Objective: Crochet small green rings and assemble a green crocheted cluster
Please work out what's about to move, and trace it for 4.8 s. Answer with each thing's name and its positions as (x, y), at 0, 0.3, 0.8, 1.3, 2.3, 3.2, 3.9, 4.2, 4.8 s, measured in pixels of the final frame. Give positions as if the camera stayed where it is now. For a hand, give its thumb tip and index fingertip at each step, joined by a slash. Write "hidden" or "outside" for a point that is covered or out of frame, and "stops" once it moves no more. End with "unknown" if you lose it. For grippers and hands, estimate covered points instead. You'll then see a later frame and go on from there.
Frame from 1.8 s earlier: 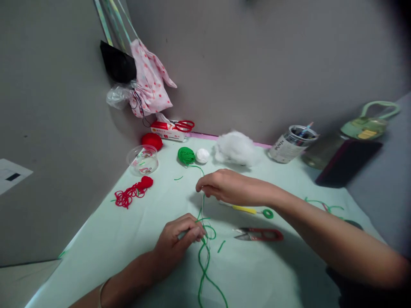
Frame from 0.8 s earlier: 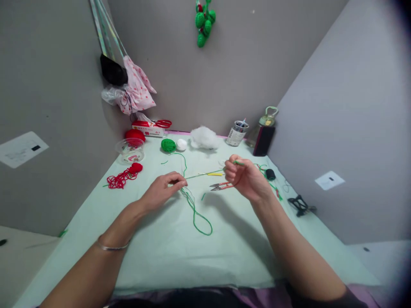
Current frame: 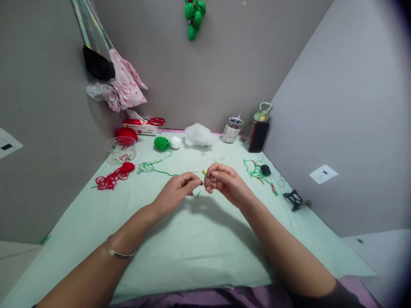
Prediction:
green yarn strand: (175, 175) (178, 174) (187, 177) (193, 183) (200, 188) (182, 179) (201, 190) (200, 190) (196, 184)
yellow-handled crochet hook: (204, 172) (204, 172) (204, 172) (218, 163) (219, 170) (205, 184) (221, 170) (218, 172) (220, 173)
left hand: (203, 180)/(201, 189) (175, 165)/(176, 172) (189, 176)/(188, 183) (193, 182)/(193, 189) (201, 190)/(198, 195) (198, 193)/(194, 198) (201, 191)/(203, 197) (201, 192)/(200, 196) (194, 184)/(194, 189)
right hand: (210, 173)/(208, 176) (204, 193)/(201, 195) (242, 171)/(234, 162) (220, 169)/(215, 167) (221, 167)/(215, 169) (211, 181)/(200, 180) (222, 165)/(208, 168) (219, 168)/(205, 170) (204, 178)/(208, 182)

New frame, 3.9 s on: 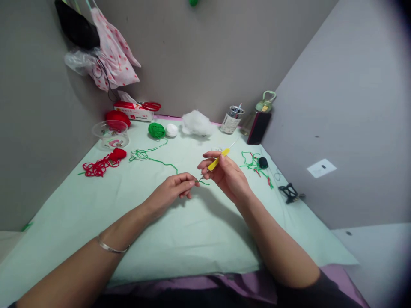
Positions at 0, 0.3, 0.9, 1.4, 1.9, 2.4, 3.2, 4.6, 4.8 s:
green yarn strand: (196, 180) (195, 180) (191, 173) (194, 176) (191, 180) (192, 173) (190, 172) (192, 170) (193, 169)
yellow-handled crochet hook: hidden hidden (213, 164) (214, 164) (208, 172) (207, 169) (207, 170) (209, 169) (210, 167)
left hand: (196, 181)/(197, 187) (195, 182)/(195, 186) (189, 173)/(189, 179) (194, 181)/(195, 187) (187, 176)/(190, 178) (191, 177)/(190, 176) (193, 179)/(191, 180) (195, 180)/(193, 186) (195, 180)/(194, 184)
right hand: (219, 154)/(205, 156) (216, 157)/(201, 159) (200, 168)/(203, 172) (199, 169)/(199, 169) (194, 182)/(194, 180) (193, 177)/(195, 177) (192, 176)/(194, 176) (194, 171)/(198, 171) (201, 164)/(200, 170)

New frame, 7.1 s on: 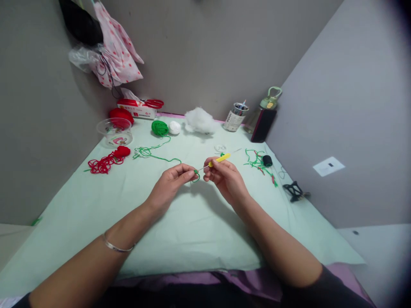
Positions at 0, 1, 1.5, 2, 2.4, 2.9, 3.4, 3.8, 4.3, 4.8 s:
green yarn strand: (196, 175) (185, 180) (190, 181) (195, 174) (202, 186) (205, 184) (207, 188) (205, 191) (200, 189) (198, 188)
yellow-handled crochet hook: (219, 159) (218, 161) (218, 161) (233, 155) (242, 182) (248, 192) (248, 192) (246, 195) (246, 198) (243, 202)
right hand: (212, 159)/(206, 165) (210, 161)/(204, 166) (209, 161)/(205, 164) (224, 154)/(217, 158) (231, 181)/(219, 185) (230, 188)/(221, 185) (230, 189)/(221, 188) (227, 191)/(219, 188) (225, 194)/(216, 191) (221, 195)/(212, 192)

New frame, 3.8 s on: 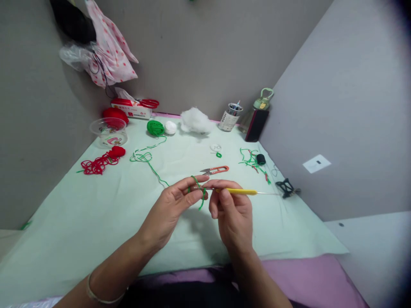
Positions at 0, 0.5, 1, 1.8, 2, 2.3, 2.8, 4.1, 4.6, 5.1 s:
green yarn strand: (201, 189) (196, 187) (194, 186) (198, 189) (194, 189) (199, 191) (201, 193) (195, 194) (198, 197) (200, 197)
yellow-handled crochet hook: (240, 192) (239, 194) (237, 198) (227, 227) (247, 199) (239, 200) (235, 206) (238, 200) (244, 196) (251, 197)
left hand: (204, 189)/(209, 176) (208, 194)/(200, 168) (204, 192)/(194, 167) (207, 198)/(201, 175) (203, 195)/(200, 173) (207, 198)/(200, 173) (206, 193)/(201, 175) (207, 197)/(198, 173) (202, 193)/(202, 178) (203, 195)/(206, 181)
right hand: (222, 188)/(214, 186) (220, 191)/(211, 188) (217, 192)/(208, 189) (209, 205)/(202, 194) (230, 195)/(221, 192) (218, 196)/(209, 191) (213, 199)/(206, 192) (216, 197)/(210, 193) (232, 192)/(223, 192) (234, 194)/(225, 193)

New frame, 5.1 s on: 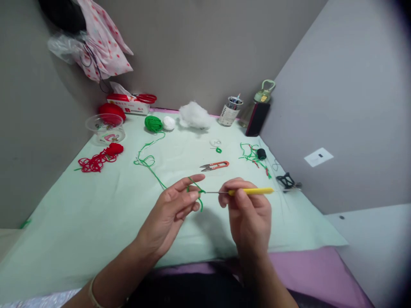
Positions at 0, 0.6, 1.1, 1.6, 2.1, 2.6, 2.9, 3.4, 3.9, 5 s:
yellow-handled crochet hook: (251, 192) (225, 227) (254, 204) (233, 216) (222, 227) (243, 196) (242, 212) (256, 196) (218, 228) (223, 235)
left hand: (203, 191)/(205, 176) (206, 191)/(206, 177) (204, 192)/(206, 177) (206, 192)/(203, 176) (207, 190)/(199, 168) (210, 195)/(211, 180) (206, 190)/(208, 178) (203, 190)/(205, 179) (206, 190)/(205, 175) (209, 194)/(205, 173)
right hand: (234, 189)/(225, 188) (211, 203)/(204, 192) (225, 196)/(218, 189) (209, 202)/(202, 192) (211, 200)/(203, 193) (218, 193)/(209, 188) (220, 198)/(211, 191) (233, 191)/(225, 187) (209, 204)/(198, 194) (212, 205)/(201, 199)

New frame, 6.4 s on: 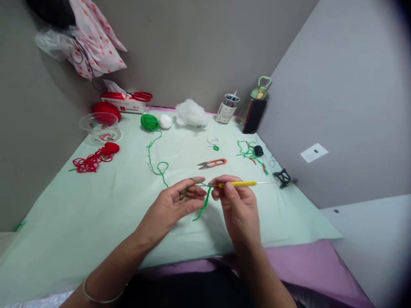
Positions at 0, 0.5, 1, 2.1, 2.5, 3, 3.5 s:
yellow-handled crochet hook: (239, 184) (234, 199) (241, 198) (248, 193) (252, 217) (246, 198) (244, 199)
left hand: (205, 200)/(206, 180) (205, 191)/(202, 174) (210, 196)/(210, 180) (204, 195)/(205, 180) (206, 197)/(203, 176) (208, 195)/(208, 178) (194, 182)/(206, 181)
right hand: (225, 182)/(217, 181) (213, 192)/(206, 189) (217, 190)/(209, 183) (228, 192)/(215, 192) (221, 207)/(211, 200) (228, 193)/(216, 193) (223, 192)/(213, 190)

